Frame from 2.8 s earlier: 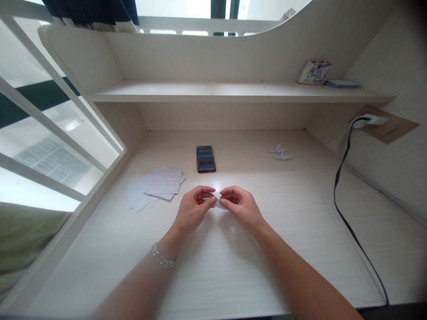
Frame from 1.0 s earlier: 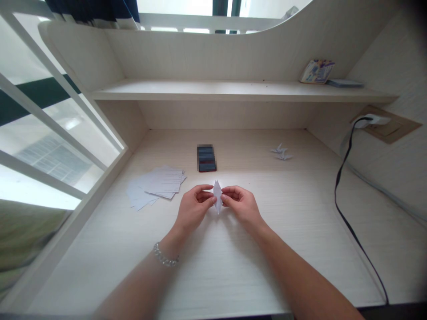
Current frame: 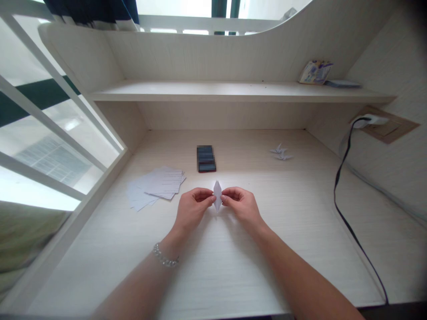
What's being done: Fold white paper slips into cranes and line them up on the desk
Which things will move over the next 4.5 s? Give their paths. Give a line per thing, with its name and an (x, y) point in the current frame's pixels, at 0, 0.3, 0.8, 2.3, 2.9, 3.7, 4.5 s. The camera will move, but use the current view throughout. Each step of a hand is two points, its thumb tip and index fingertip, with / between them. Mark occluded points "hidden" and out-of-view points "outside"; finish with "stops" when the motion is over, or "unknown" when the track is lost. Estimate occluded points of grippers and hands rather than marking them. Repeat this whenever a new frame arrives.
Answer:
left hand: (216, 198)/(214, 194) (216, 198)/(213, 194) (216, 197)/(214, 194) (217, 197)/(216, 197) (217, 197)/(217, 197) (217, 196)/(217, 197) (220, 200)/(222, 197)

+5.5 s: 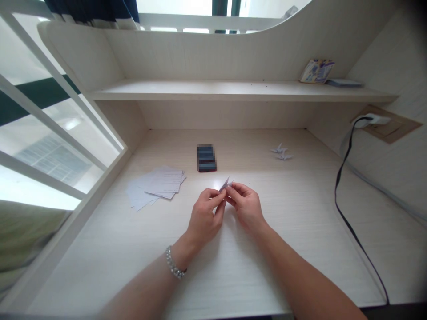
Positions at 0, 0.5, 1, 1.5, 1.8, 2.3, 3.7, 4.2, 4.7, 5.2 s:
folded white paper slip: (223, 188) (223, 191) (220, 192) (219, 190) (220, 191) (221, 195) (221, 199) (222, 195) (222, 197) (222, 199)
left hand: (224, 202)/(230, 193) (221, 199)/(223, 194) (220, 197)/(221, 196) (220, 196)/(221, 194) (220, 196)/(220, 194) (222, 199)/(223, 198) (218, 202)/(221, 202) stops
right hand: (228, 188)/(229, 187) (226, 192)/(227, 189) (222, 193)/(222, 191) (222, 194)/(220, 193) (222, 193)/(220, 192) (225, 191)/(222, 193) (228, 200)/(224, 201) (223, 197)/(225, 191) (224, 195)/(224, 191) (225, 195)/(225, 194)

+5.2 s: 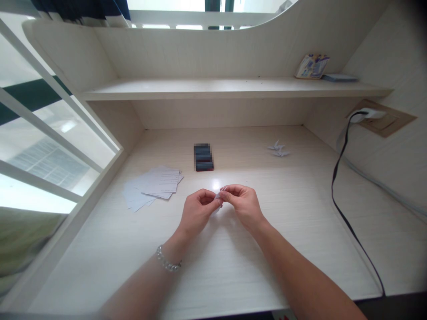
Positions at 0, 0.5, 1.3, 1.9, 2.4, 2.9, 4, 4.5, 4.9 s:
left hand: (223, 202)/(220, 200) (223, 200)/(218, 199) (224, 202)/(219, 203) (224, 204)/(220, 203) (214, 196)/(207, 184) (217, 198)/(211, 187) (217, 200)/(212, 194) (216, 202)/(216, 198) (214, 203)/(217, 202)
right hand: (221, 193)/(222, 192) (222, 190)/(221, 190) (220, 194)/(222, 192) (229, 184)/(226, 182) (218, 197)/(216, 193) (218, 195)/(217, 196) (219, 199)/(218, 196) stops

